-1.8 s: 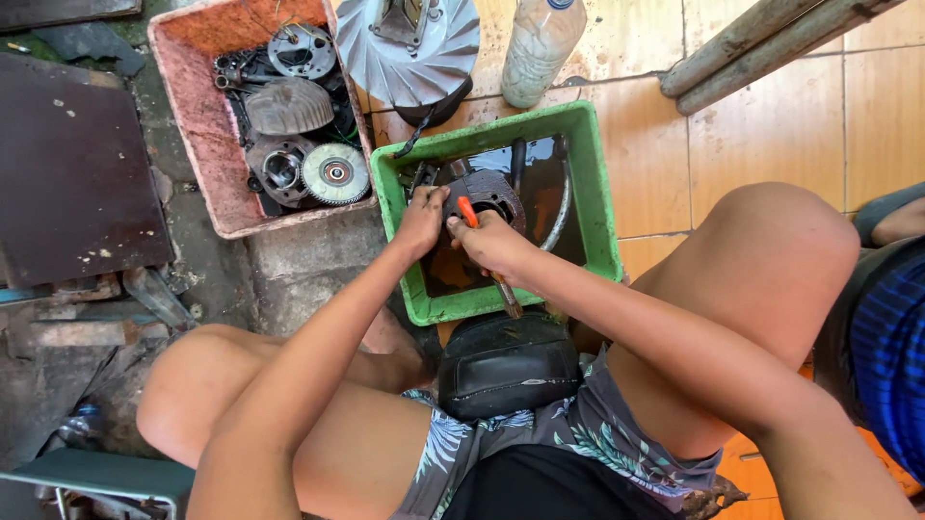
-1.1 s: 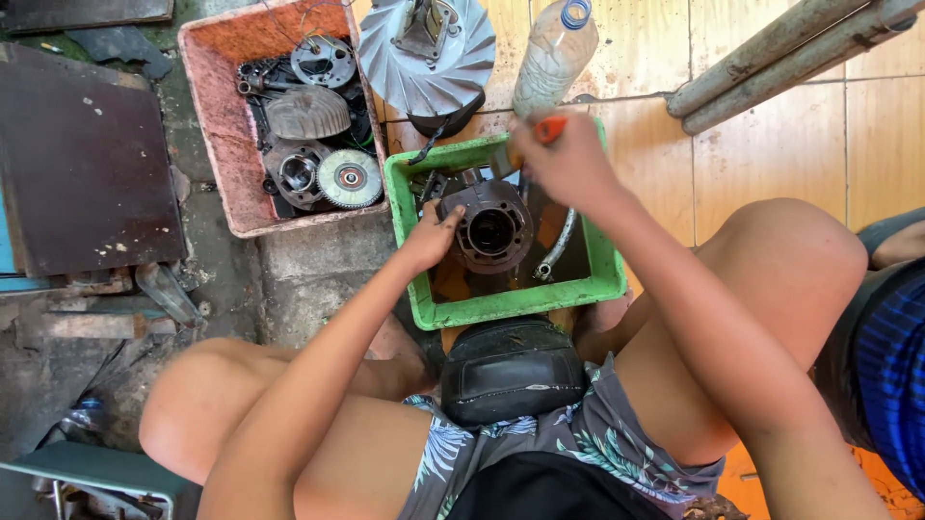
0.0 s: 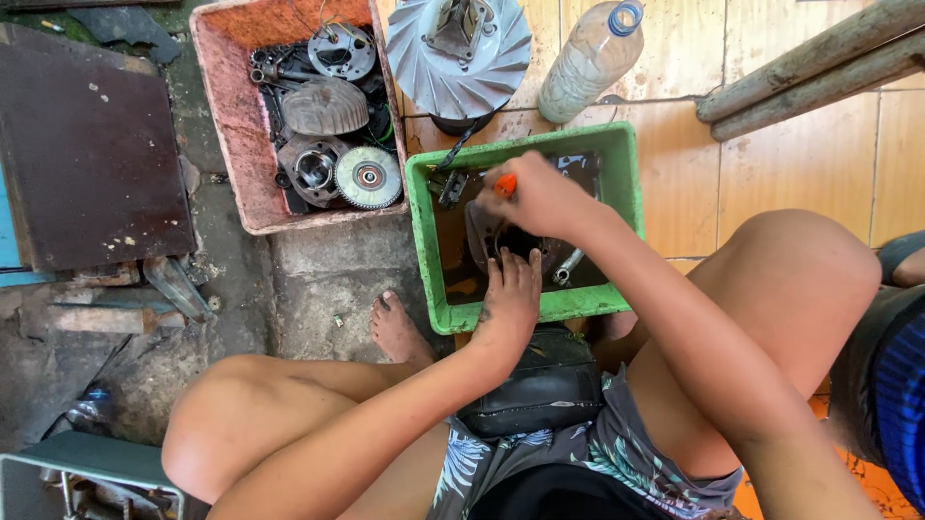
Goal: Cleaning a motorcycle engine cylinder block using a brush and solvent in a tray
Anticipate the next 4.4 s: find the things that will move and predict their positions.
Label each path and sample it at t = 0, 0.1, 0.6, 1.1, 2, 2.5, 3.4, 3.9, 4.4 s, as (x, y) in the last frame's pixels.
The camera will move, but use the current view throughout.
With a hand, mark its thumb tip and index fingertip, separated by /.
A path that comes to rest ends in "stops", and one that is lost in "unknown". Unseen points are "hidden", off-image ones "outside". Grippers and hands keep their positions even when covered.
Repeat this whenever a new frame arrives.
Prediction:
brush with orange-tipped handle: (499, 192) (503, 190) (494, 191) (509, 178) (581, 182) (587, 227) (606, 243) (596, 225) (596, 218)
left hand: (523, 301)/(534, 254) (521, 301)/(532, 254) (516, 303)/(535, 256) (511, 306)/(533, 258) (514, 302)/(535, 256) (521, 305)/(537, 254) (497, 313)/(525, 257) (484, 314)/(523, 257) (482, 311)/(520, 259)
right hand: (482, 205)/(487, 204) (492, 190)/(500, 186) (487, 193)/(483, 194) (490, 199)/(492, 187) (552, 178)/(563, 195) (572, 233)/(582, 239) (591, 245)/(595, 258) (587, 224)/(595, 240) (584, 215)/(590, 229)

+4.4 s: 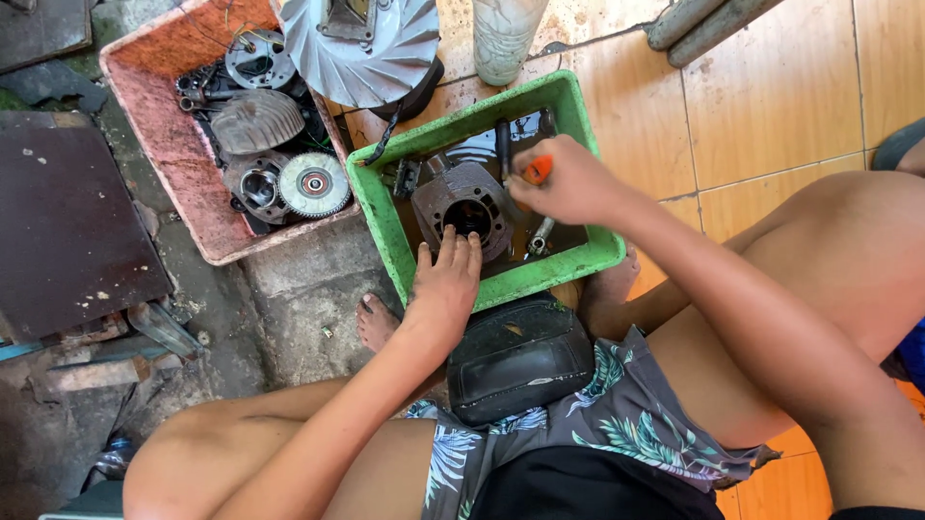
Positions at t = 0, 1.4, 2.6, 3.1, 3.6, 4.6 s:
brush with orange-tipped handle: (526, 185) (530, 223) (513, 277) (530, 254) (518, 260) (529, 231)
right hand: (512, 184)/(522, 198) (534, 234)/(526, 226) (524, 284)/(508, 286) (521, 267)/(520, 264) (504, 275)/(505, 277) (536, 257)/(539, 233)

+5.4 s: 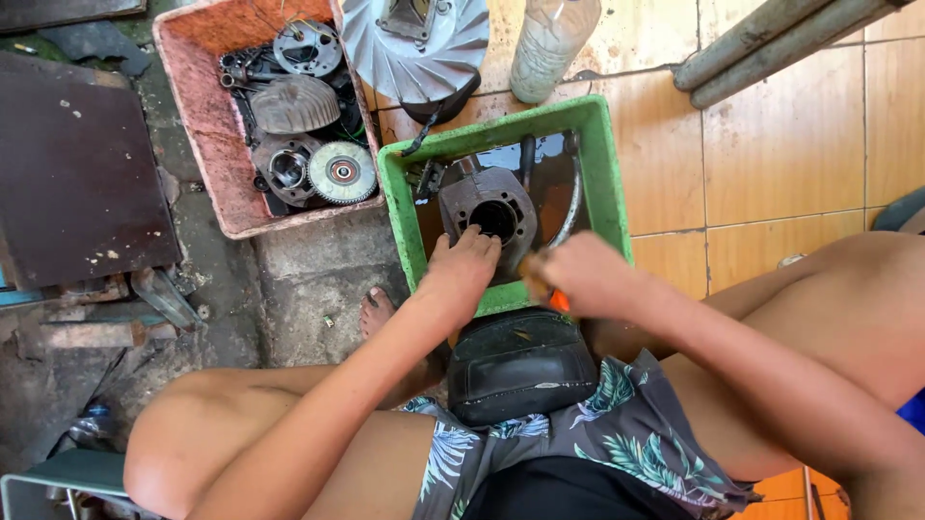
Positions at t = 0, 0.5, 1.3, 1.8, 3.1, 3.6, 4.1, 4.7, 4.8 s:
brush with orange-tipped handle: (543, 280) (560, 221) (523, 294) (532, 267) (453, 266) (461, 267) (453, 262) (454, 251) (453, 252)
left hand: (462, 291)/(496, 240) (460, 295)/(495, 242) (465, 273)/(496, 244) (467, 270)/(494, 245) (575, 272)/(556, 257) (584, 276)/(562, 261) (583, 277)/(556, 255) (583, 276)/(555, 250) (584, 286)/(558, 256)
right hand: (552, 291)/(539, 277) (566, 245)/(565, 217) (516, 310)/(525, 296) (533, 280)/(541, 272) (452, 280)/(470, 262) (462, 276)/(477, 259) (448, 268)/(466, 259) (442, 255)/(458, 249) (451, 262)/(469, 248)

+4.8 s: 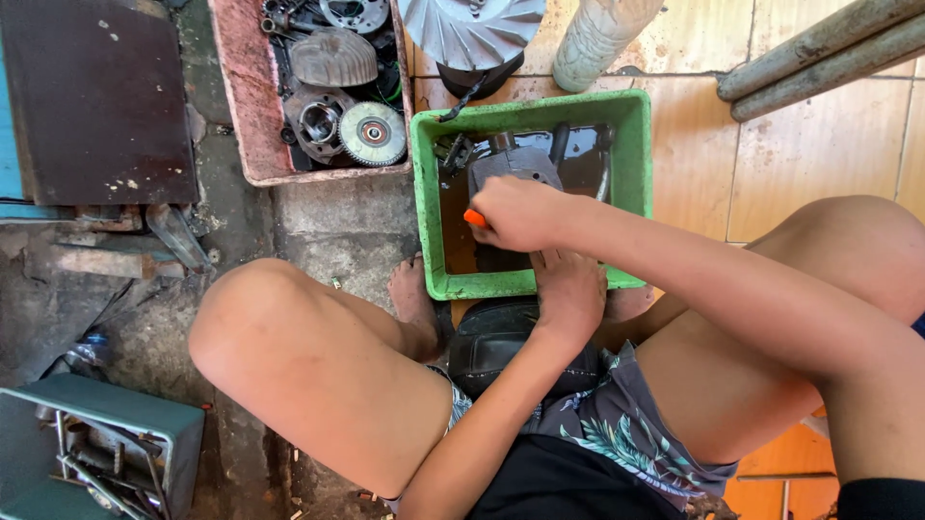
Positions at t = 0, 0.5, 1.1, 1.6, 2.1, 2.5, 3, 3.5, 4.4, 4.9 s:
brush with orange-tipped handle: (480, 221) (478, 219) (470, 192) (480, 172) (492, 139) (504, 134) (525, 126) (530, 115) (541, 107) (547, 106)
left hand: (603, 275)/(581, 243) (600, 268)/(575, 236) (599, 280)/(578, 228) (549, 300)/(548, 248) (534, 285)/(546, 239) (534, 279)/(545, 238) (534, 277)/(545, 238) (547, 257)/(541, 235) (535, 278)/(547, 235) (536, 273)/(547, 233)
right hand: (477, 230)/(496, 220) (478, 223)/(490, 223) (460, 204)/(480, 199) (470, 188)/(473, 181) (493, 152)/(503, 140) (489, 152)/(505, 145) (511, 149)/(521, 145) (512, 138)/(525, 132) (533, 127)/(546, 122) (535, 126)/(558, 115)

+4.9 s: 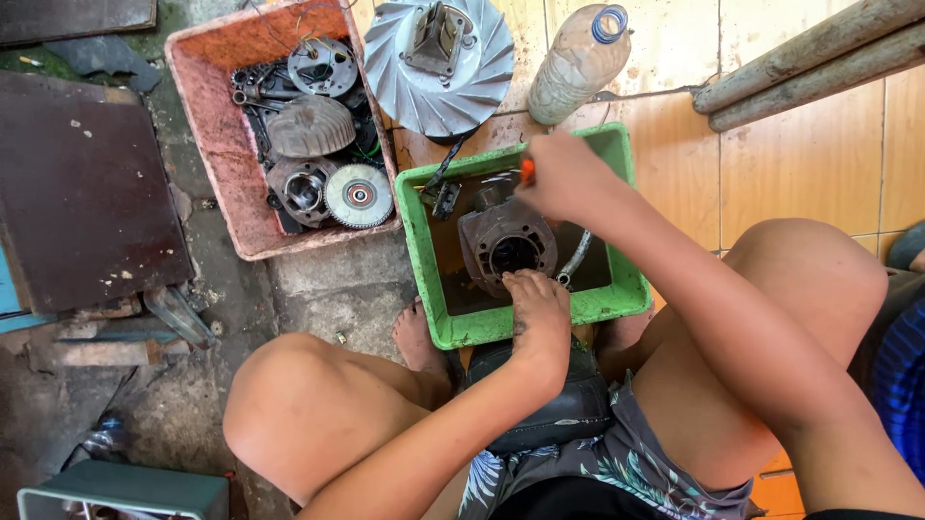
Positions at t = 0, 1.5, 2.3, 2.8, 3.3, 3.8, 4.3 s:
brush with orange-tipped handle: (526, 175) (479, 212) (463, 230) (440, 231) (435, 240) (433, 232) (438, 262)
right hand: (517, 197)/(539, 180) (467, 225)/(472, 226) (456, 233)/(464, 232) (430, 248)/(445, 249) (429, 249)/(446, 247) (420, 231)/(428, 233) (438, 273)/(445, 264)

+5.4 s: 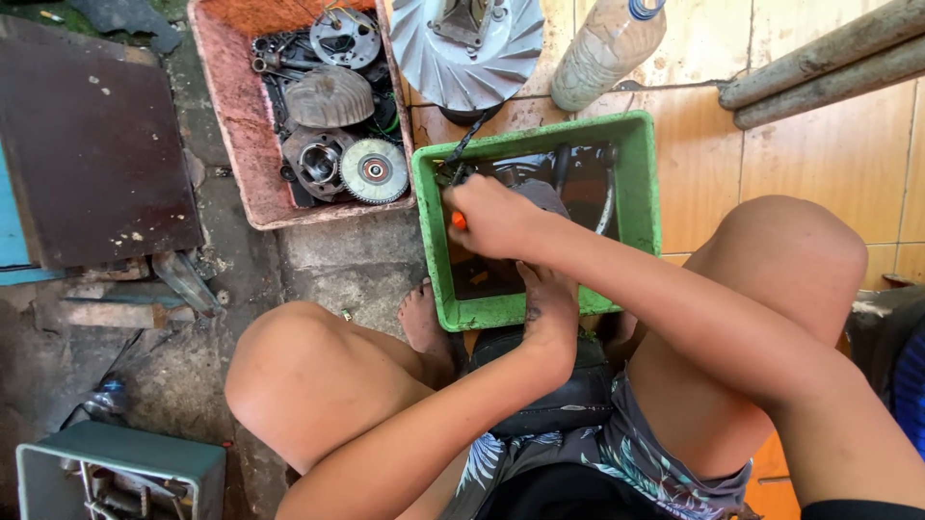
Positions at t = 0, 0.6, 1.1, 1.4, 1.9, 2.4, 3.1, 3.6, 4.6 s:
brush with orange-tipped handle: (460, 221) (471, 190) (508, 153) (530, 146) (554, 167) (595, 217) (594, 282) (607, 241) (597, 292)
left hand: (548, 306)/(554, 266) (539, 307)/(546, 266) (538, 306)/(545, 268) (534, 312)/(544, 269) (533, 310)/(545, 270) (549, 310)/(545, 243) (506, 311)/(534, 254) (495, 315)/(532, 255) (489, 320)/(532, 255)
right hand: (456, 232)/(463, 219) (482, 196)/(475, 182) (495, 164)/(499, 158) (532, 158)/(541, 150) (546, 174)/(551, 172) (587, 226)/(592, 225) (578, 292)/(577, 300) (608, 258)/(607, 247) (584, 301)/(578, 288)

